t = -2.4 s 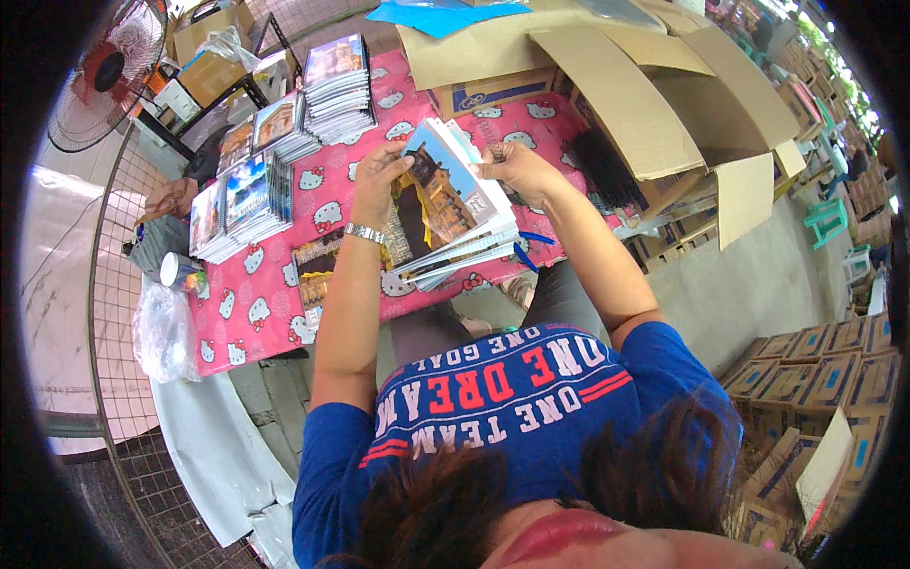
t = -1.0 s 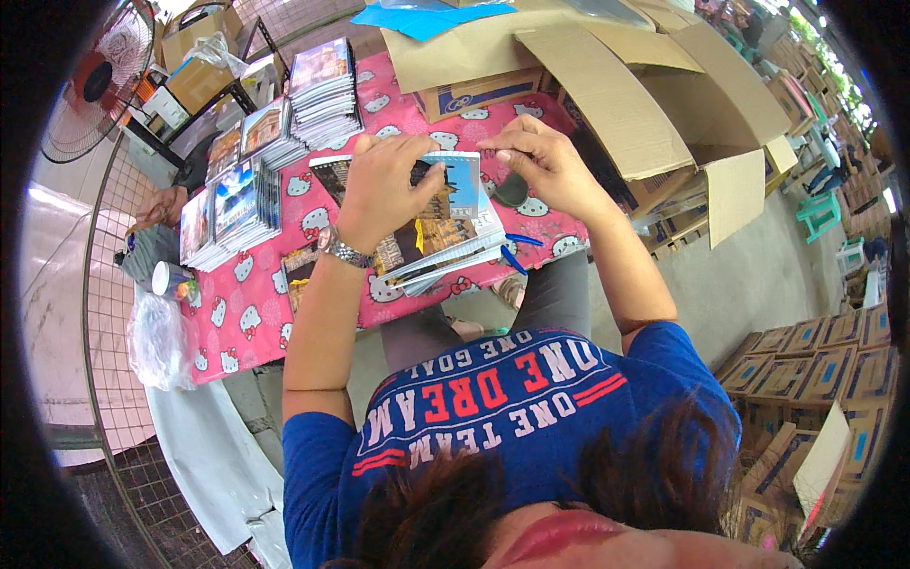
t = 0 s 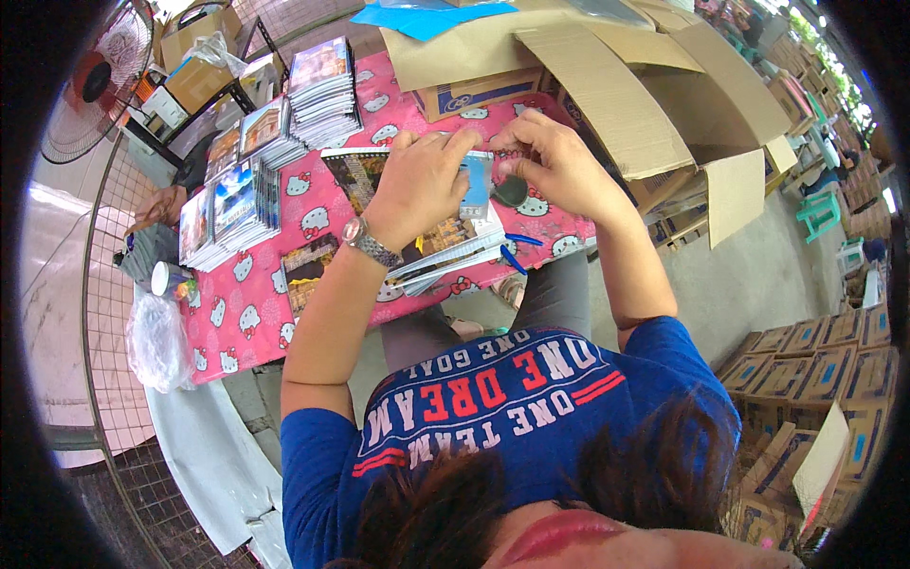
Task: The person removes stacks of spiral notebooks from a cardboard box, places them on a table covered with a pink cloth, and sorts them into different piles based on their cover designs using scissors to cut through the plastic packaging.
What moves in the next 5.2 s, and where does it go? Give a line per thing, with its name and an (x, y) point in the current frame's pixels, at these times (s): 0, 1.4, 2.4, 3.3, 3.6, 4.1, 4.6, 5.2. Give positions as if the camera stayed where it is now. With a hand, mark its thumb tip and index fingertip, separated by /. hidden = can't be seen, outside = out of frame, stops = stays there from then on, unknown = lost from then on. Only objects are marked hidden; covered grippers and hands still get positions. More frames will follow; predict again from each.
notebook with yellow building cover: (409, 182) (421, 189) (423, 190) (437, 191) (440, 190) (437, 183) (413, 166) (422, 162)
blue-handled pliers: (515, 249) (515, 249) (515, 249) (515, 249) (515, 249) (515, 249) (518, 255) (395, 204)
dark green rubber pad: (510, 189) (514, 156) (491, 130) (440, 134) (423, 130) (478, 171) (505, 193) (505, 193)
black spiral coil: (523, 161) (525, 196) (508, 177) (487, 165) (475, 158) (456, 138) (424, 120) (432, 124)
left hand: (462, 173)/(477, 142) (469, 197)/(445, 165) (445, 186)/(424, 147) (425, 172)/(405, 143) (404, 170)/(387, 143) (390, 157)/(380, 143) (379, 158)/(373, 156) (377, 175)/(373, 161)
right hand: (504, 170)/(499, 146) (523, 177)/(472, 152) (509, 152)/(455, 137) (467, 149)/(428, 135) (456, 138)/(411, 129) (468, 149)/(460, 142) (523, 259)/(529, 227) (418, 228)/(409, 172)

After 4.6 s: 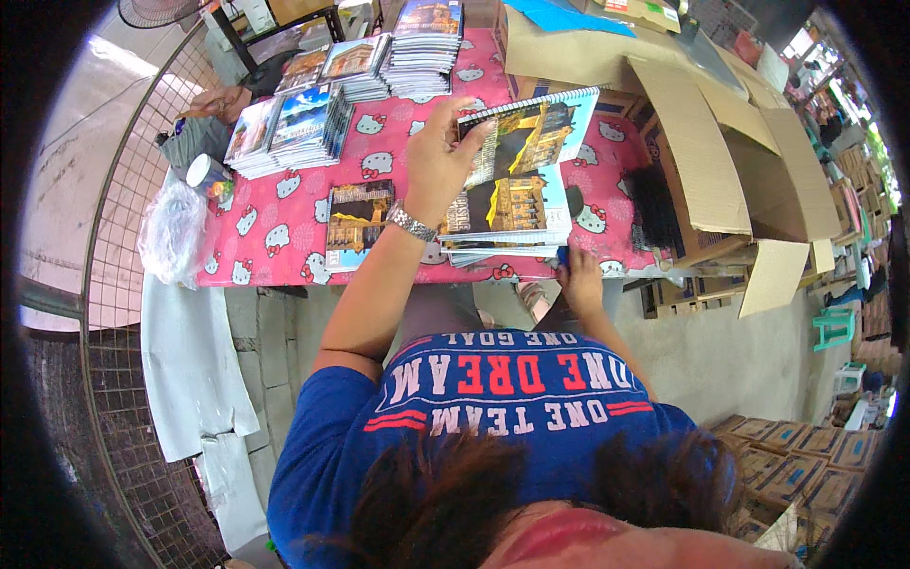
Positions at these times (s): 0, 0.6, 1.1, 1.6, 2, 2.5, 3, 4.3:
notebook with yellow building cover: (523, 139) (536, 138) (534, 134) (381, 147) (361, 222) (389, 210) stops
notebook with yellow building cover: (505, 205) (505, 205) (505, 205) (505, 205) (505, 205) (505, 205) (523, 189) (551, 173)
blue-handled pliers: (562, 262) (502, 167) (498, 173) (594, 203) (569, 256) stops
black spiral coil: (528, 104) (532, 110) (528, 105) (416, 158) (388, 225) (390, 223) hidden hidden
left hand: (483, 121)/(475, 118) (471, 137)/(471, 122) (466, 140)/(467, 123) (327, 187)/(322, 176) (320, 252)/(311, 248) (329, 240)/(318, 234) (494, 153)/(490, 146) (484, 135)/(489, 120)
right hand: (564, 267)/(579, 240) (501, 200)/(513, 144) (500, 201)/(511, 148) (581, 211)/(588, 182) (585, 221)/(593, 213) (635, 204)/(636, 196) (636, 181)/(636, 163) (617, 190)/(618, 188)

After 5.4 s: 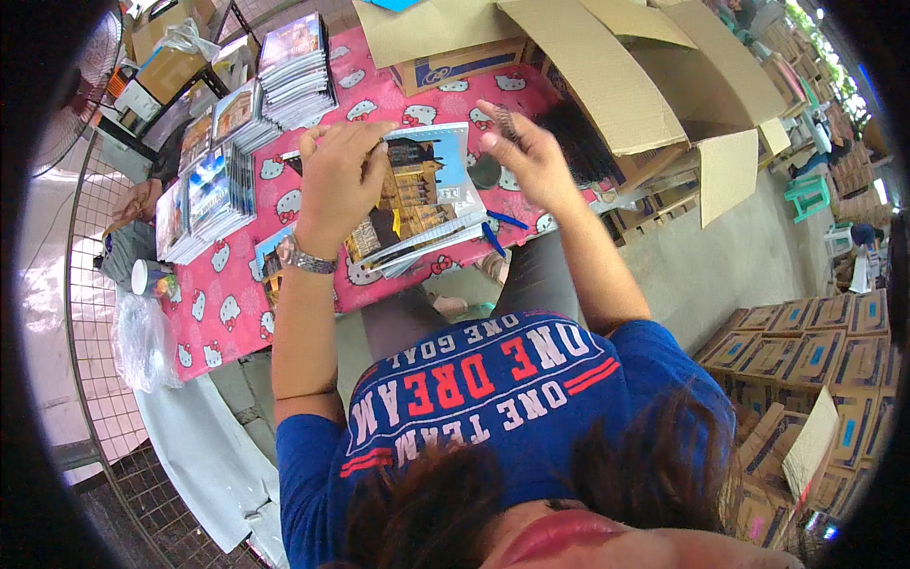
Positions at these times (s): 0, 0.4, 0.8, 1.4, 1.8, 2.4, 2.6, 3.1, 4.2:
notebook with yellow building cover: (391, 178) (369, 179) (367, 183) (372, 181) (383, 173) (395, 180) (393, 178) (395, 181) (419, 176)
dark green rubber pad: (485, 171) (485, 171) (485, 171) (485, 171) (483, 166) (457, 150) (457, 146) (475, 135) (448, 107)
black spiral coil: (512, 134) (488, 140) (496, 142) (491, 156) (522, 200) (501, 178) (514, 185) (504, 188) (490, 167)
left hand: (383, 149)/(392, 130) (415, 154)/(425, 136) (425, 161)/(427, 140) (428, 164)/(445, 139) (414, 170)/(419, 139) (443, 187)/(423, 158) (444, 186)/(422, 156) (450, 188)/(419, 158) (417, 170)/(393, 137)
right hand: (485, 141)/(482, 109) (481, 148)/(464, 125) (492, 148)/(469, 129) (481, 153)/(466, 121) (474, 168)/(479, 157) (474, 169)/(453, 157) (470, 168)/(451, 148) (476, 152)/(444, 140) (453, 112)/(409, 118)

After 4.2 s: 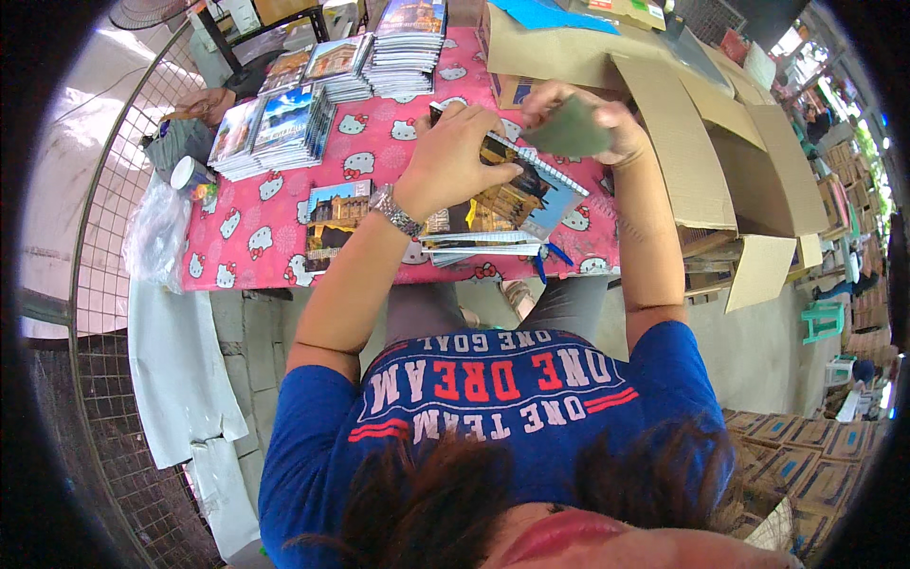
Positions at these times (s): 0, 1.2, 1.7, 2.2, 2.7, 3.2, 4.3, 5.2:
notebook with yellow building cover: (512, 178) (523, 152) (515, 130) (513, 137) (332, 167) (342, 224) (358, 217) (358, 217)
notebook with yellow building cover: hidden (486, 207) (486, 207) (486, 207) (486, 207) (486, 207) (490, 184) (490, 171)
blue-handled pliers: (549, 257) (549, 257) (577, 224) (470, 175) (567, 214) (555, 249) stops
dark green rubber pad: (569, 128) hidden (559, 186) stops
black spiral coil: (583, 192) (539, 113) (528, 93) (520, 103) (341, 152) (372, 222) (411, 202) (411, 202)
left hand: (511, 172)/(500, 136) (459, 131)/(452, 118) (453, 132)/(444, 123) (444, 150)/(443, 132) (320, 122)/(318, 119) (341, 221)/(324, 197) (480, 153)/(482, 136) (526, 176)/(523, 157)
right hand: (573, 134)/(526, 125) (541, 161)/(554, 146) (562, 239)/(577, 217) (469, 202)/(476, 156) (555, 221)/(568, 197) (612, 213)/(626, 205) (594, 175)/(593, 162) (574, 184)/(576, 166)

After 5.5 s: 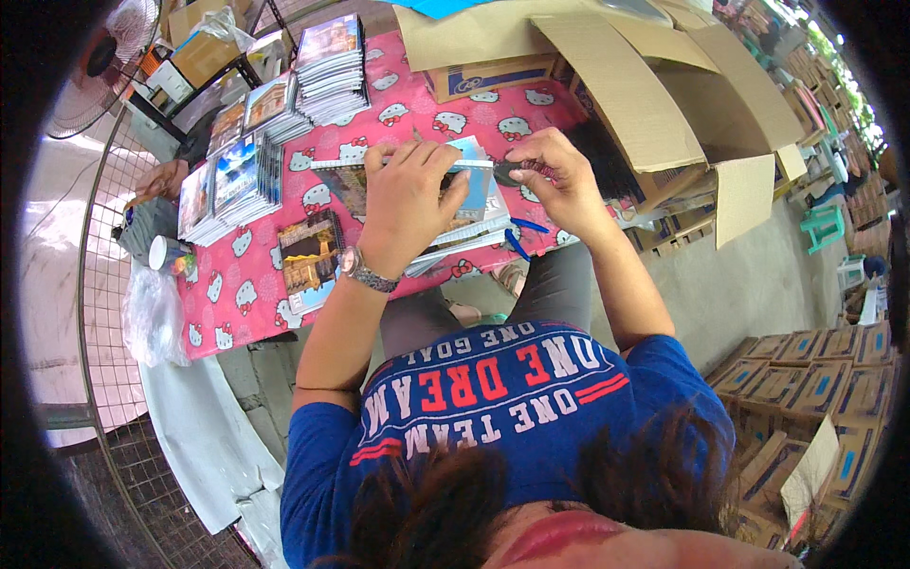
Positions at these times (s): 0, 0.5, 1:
dark green rubber pad: (508, 172) (508, 172) (507, 146)
black spiral coil: (526, 168) (530, 173) (554, 209)
left hand: (464, 179)/(457, 159) (467, 188)/(485, 163) (450, 200)/(431, 173)
right hand: (520, 177)/(515, 158) (515, 177)/(503, 141) (503, 167)/(499, 148)

